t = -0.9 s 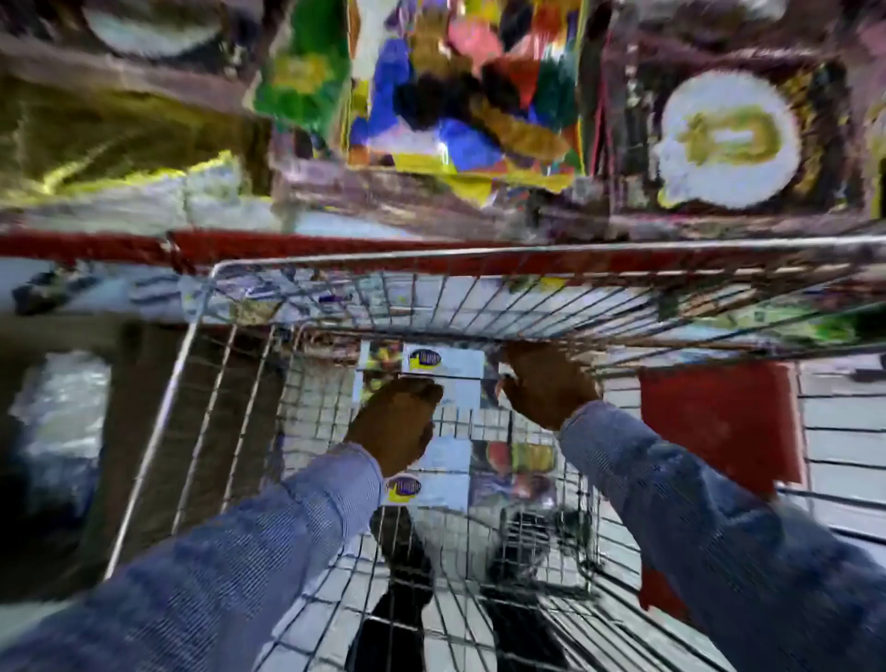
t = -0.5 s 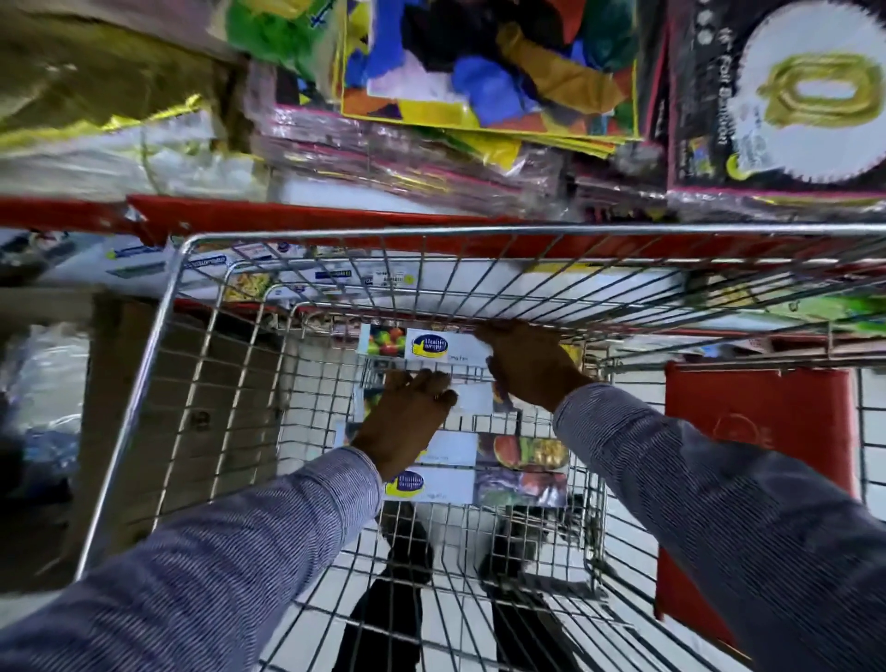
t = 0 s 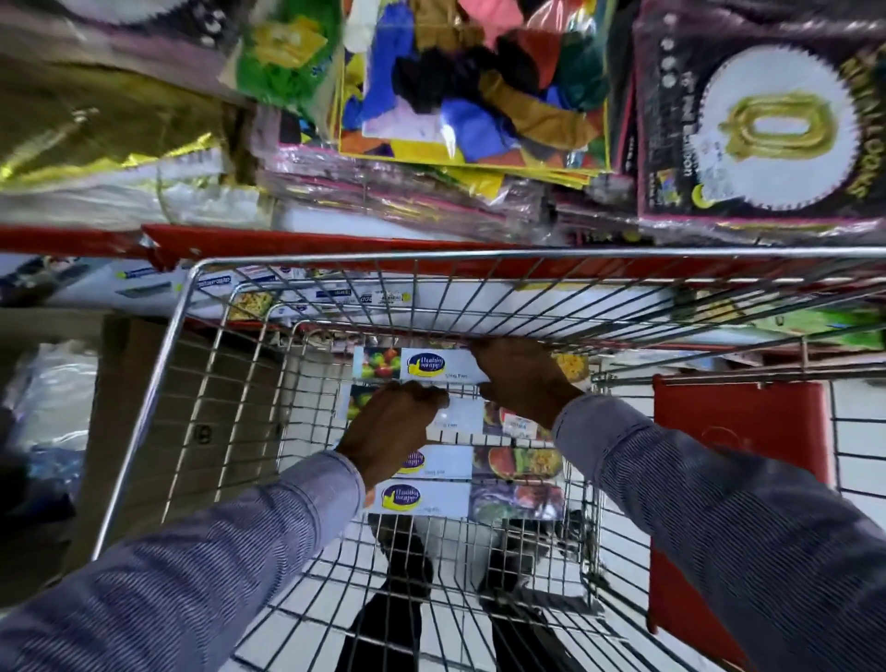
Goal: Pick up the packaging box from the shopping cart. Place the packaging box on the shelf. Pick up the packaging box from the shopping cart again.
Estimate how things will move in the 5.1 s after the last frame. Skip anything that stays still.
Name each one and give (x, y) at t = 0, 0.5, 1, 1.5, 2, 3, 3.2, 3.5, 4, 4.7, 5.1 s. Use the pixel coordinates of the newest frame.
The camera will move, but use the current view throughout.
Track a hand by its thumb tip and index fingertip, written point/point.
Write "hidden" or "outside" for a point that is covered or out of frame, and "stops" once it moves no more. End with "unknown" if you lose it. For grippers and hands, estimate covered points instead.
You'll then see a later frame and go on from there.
light blue cling film box: (471, 366) (509, 265) hidden hidden hidden hidden hidden hidden hidden hidden hidden
light blue cling film box: (451, 414) (512, 454) hidden hidden hidden hidden hidden hidden hidden hidden hidden
left hand: (425, 414)/(439, 397) (416, 554)/(451, 397) unknown
right hand: (490, 386)/(479, 350) (576, 326)/(556, 220) unknown

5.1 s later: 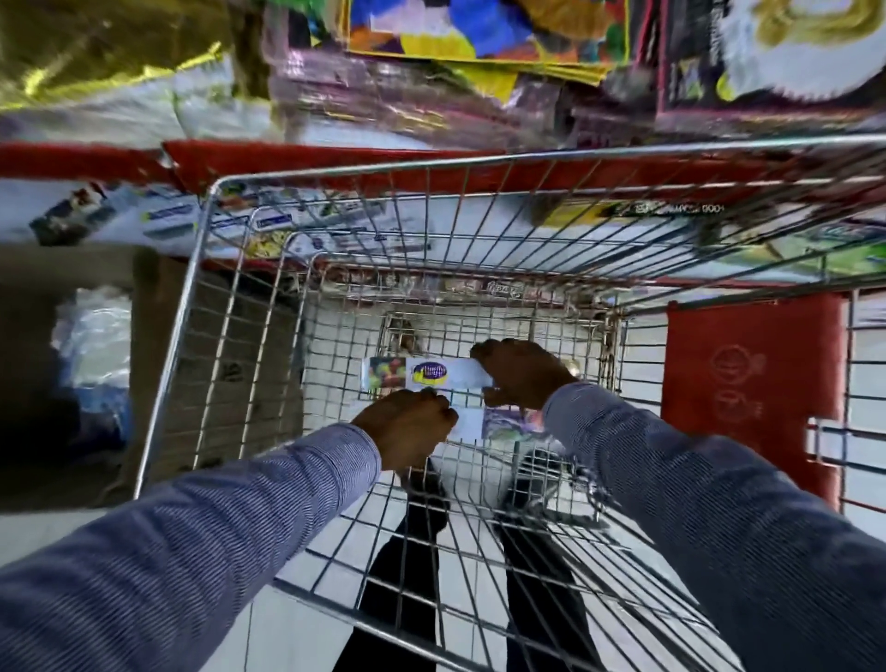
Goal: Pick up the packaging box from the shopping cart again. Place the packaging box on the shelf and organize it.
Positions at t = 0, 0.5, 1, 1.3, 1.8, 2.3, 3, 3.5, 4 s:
light blue cling film box: (468, 374) (482, 331) hidden hidden hidden hidden hidden hidden hidden
left hand: (422, 433)/(429, 425) (435, 416)/(453, 397) (547, 393)/outside unknown
right hand: (488, 395)/(480, 352) (509, 358)/(505, 310) unknown

